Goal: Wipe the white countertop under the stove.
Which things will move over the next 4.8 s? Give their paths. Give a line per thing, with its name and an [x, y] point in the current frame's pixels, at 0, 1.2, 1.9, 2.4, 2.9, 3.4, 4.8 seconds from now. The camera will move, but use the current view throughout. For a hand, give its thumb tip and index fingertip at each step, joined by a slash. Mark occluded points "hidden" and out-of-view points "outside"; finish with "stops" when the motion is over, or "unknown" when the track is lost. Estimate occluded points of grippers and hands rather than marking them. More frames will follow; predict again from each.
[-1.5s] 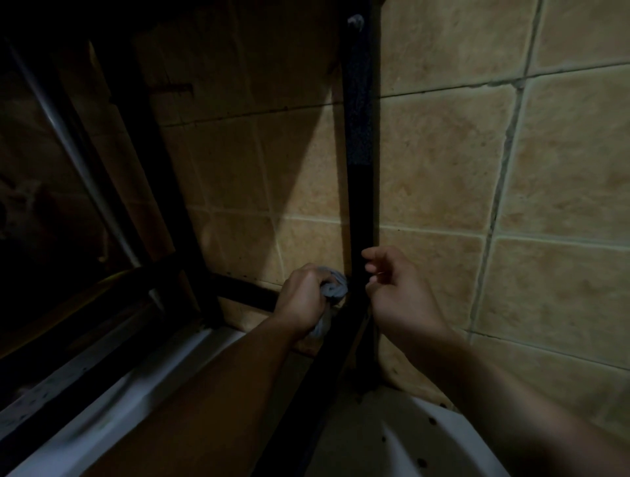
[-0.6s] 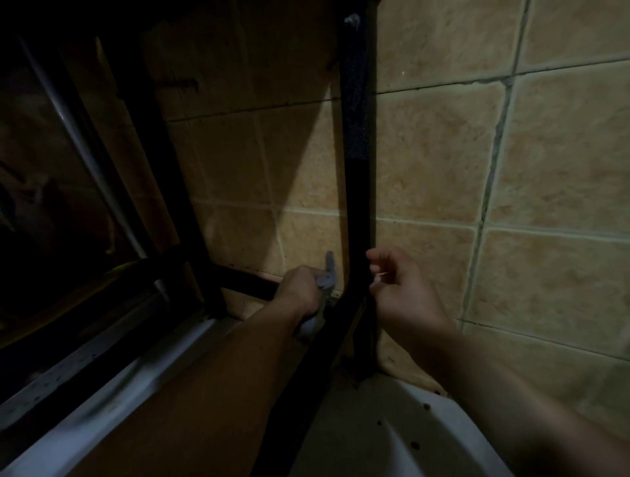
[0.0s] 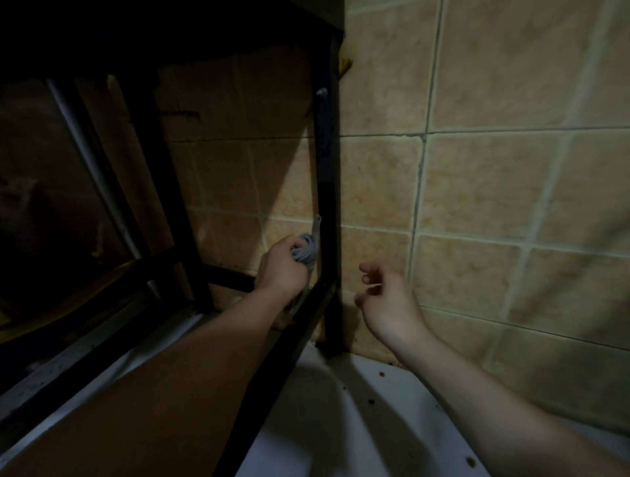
gray cleaning cloth: [305, 258] [408, 436] [361, 395] [390, 377] [344, 384] [334, 388] [352, 382]
left hand: [291, 269]/[311, 253] [362, 422]/[362, 395] [332, 421]/[322, 388] [343, 425]/[330, 386] [349, 407]/[324, 375] [337, 415]/[305, 379] [338, 421]/[309, 384]
right hand: [358, 293]/[357, 264] [408, 419]/[411, 415] [355, 406]/[351, 381] [392, 388]/[390, 371] [340, 395]/[332, 377] [331, 395]/[324, 374] [351, 391]/[343, 369]

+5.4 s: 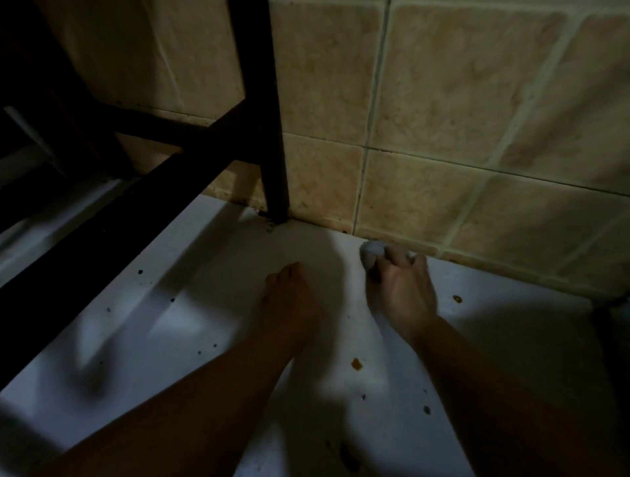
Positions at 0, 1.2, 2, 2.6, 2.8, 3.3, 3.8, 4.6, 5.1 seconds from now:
gray cleaning cloth: [377, 259] [513, 335] [412, 299] [331, 343] [369, 336] [472, 371] [475, 351] [300, 301] [210, 338]
left hand: [314, 301]/[297, 261] [357, 334]/[347, 308] [291, 351]/[291, 312] [250, 374]/[260, 339] [248, 375]/[247, 349] [292, 415]/[303, 364] [313, 385]/[320, 348] [213, 379]/[202, 353] [197, 392]/[176, 379]
right hand: [376, 278]/[376, 252] [512, 359]/[511, 331] [405, 322]/[404, 289] [333, 370]/[327, 330] [368, 355]/[368, 326] [478, 394]/[473, 351] [479, 370]/[484, 347] [303, 324]/[296, 288] [214, 353]/[199, 327]

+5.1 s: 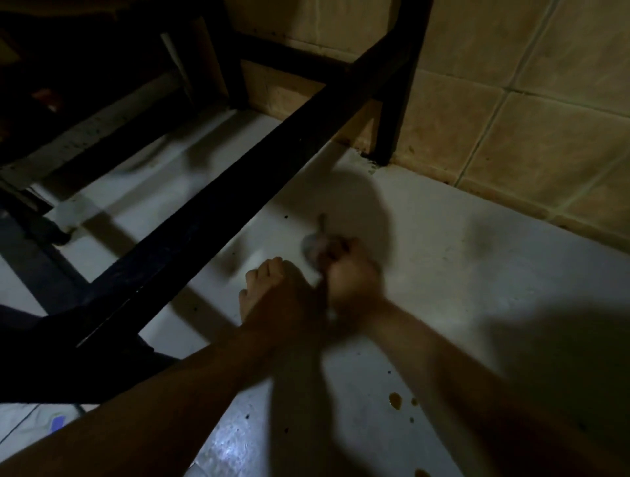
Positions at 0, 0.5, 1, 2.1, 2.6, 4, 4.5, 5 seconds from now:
gray cleaning cloth: [321, 250] [287, 237] [309, 254] [521, 314] [621, 398] [515, 375] [498, 383] [578, 443]
left hand: [312, 286]/[294, 275] [285, 289]/[263, 251] [294, 287]/[277, 267] [396, 336]/[403, 281] [458, 360]/[475, 313] [361, 390]/[379, 334] [390, 389]/[407, 331] [468, 425]/[481, 353]
right hand: [324, 262]/[312, 239] [296, 253]/[274, 230] [318, 265]/[295, 241] [520, 345]/[524, 300] [624, 445]/[628, 388] [497, 409]/[502, 356] [489, 428]/[488, 368] outside/[579, 420]

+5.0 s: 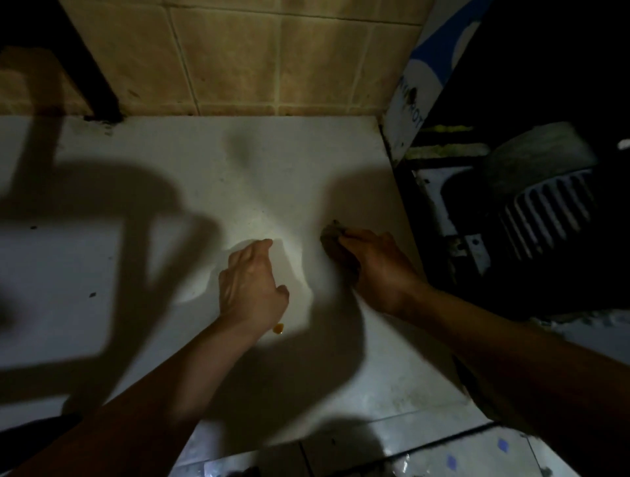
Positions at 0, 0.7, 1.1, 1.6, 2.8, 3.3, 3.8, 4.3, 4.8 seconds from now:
gray cleaning cloth: [337, 243] [315, 257] [265, 225] [241, 256] [120, 264] [84, 311] [99, 313] [183, 291] [255, 294]
left hand: [282, 278]/[267, 231] [272, 328]/[255, 269] [216, 324]/[208, 277] [200, 333]/[192, 291] [161, 368]/[138, 357] [155, 362]/[138, 344] [175, 412]/[151, 382] [170, 415]/[143, 377] [209, 399]/[195, 359]
right hand: [346, 271]/[333, 231] [331, 281]/[308, 236] [292, 250]/[264, 211] [268, 269]/[238, 244] [136, 275]/[113, 263] [100, 321]/[77, 312] [134, 311]/[97, 311] [209, 295]/[168, 283] [266, 318]/[245, 287]

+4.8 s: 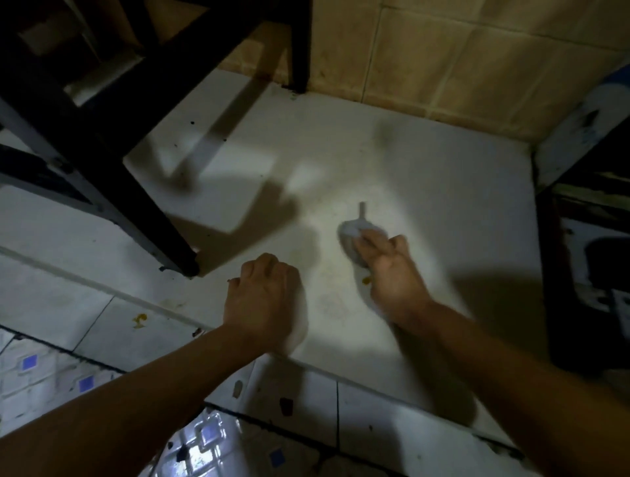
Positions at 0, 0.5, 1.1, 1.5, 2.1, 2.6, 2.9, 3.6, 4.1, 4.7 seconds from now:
gray cleaning cloth: [358, 240] [371, 287] [494, 310] [448, 354] [437, 290] [367, 295] [360, 262] [259, 268] [256, 246] [257, 318]
left hand: [289, 302]/[291, 266] [338, 321]/[340, 269] [388, 340]/[396, 283] [384, 353]/[392, 292] [331, 357]/[336, 297] [287, 330]/[285, 281] [272, 331]/[268, 277] [219, 336]/[215, 282] [197, 339]/[189, 289] [211, 358]/[220, 305]
right hand: [361, 261]/[350, 233] [389, 314]/[363, 292] [490, 346]/[492, 312] [473, 402]/[449, 351] [441, 328]/[436, 275] [383, 334]/[358, 292] [370, 288]/[356, 251] [285, 291]/[253, 268] [278, 267]/[249, 242] [285, 386]/[270, 340]

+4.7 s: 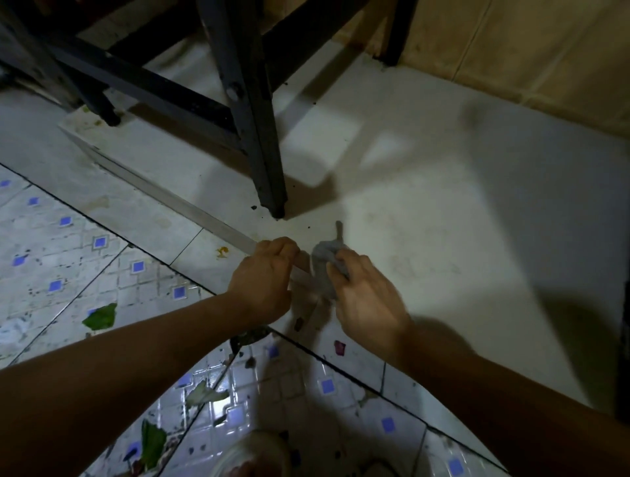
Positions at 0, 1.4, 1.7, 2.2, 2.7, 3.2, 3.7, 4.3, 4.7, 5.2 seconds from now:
gray cleaning cloth: [330, 264] [529, 360] [556, 329] [533, 280] [446, 289] [491, 197] [552, 68] hidden hidden hidden
left hand: [290, 287]/[302, 245] [434, 337]/[461, 296] [429, 317]/[448, 275] [398, 287]/[410, 250] [386, 280]/[400, 239] [412, 206]/[419, 157] [472, 100]/[464, 54] unknown
right hand: [347, 325]/[338, 285] [536, 430]/[543, 402] [547, 340]/[556, 313] [528, 299]/[538, 259] [448, 299]/[440, 272] [496, 195]/[492, 176] [569, 68]/[560, 43] unknown

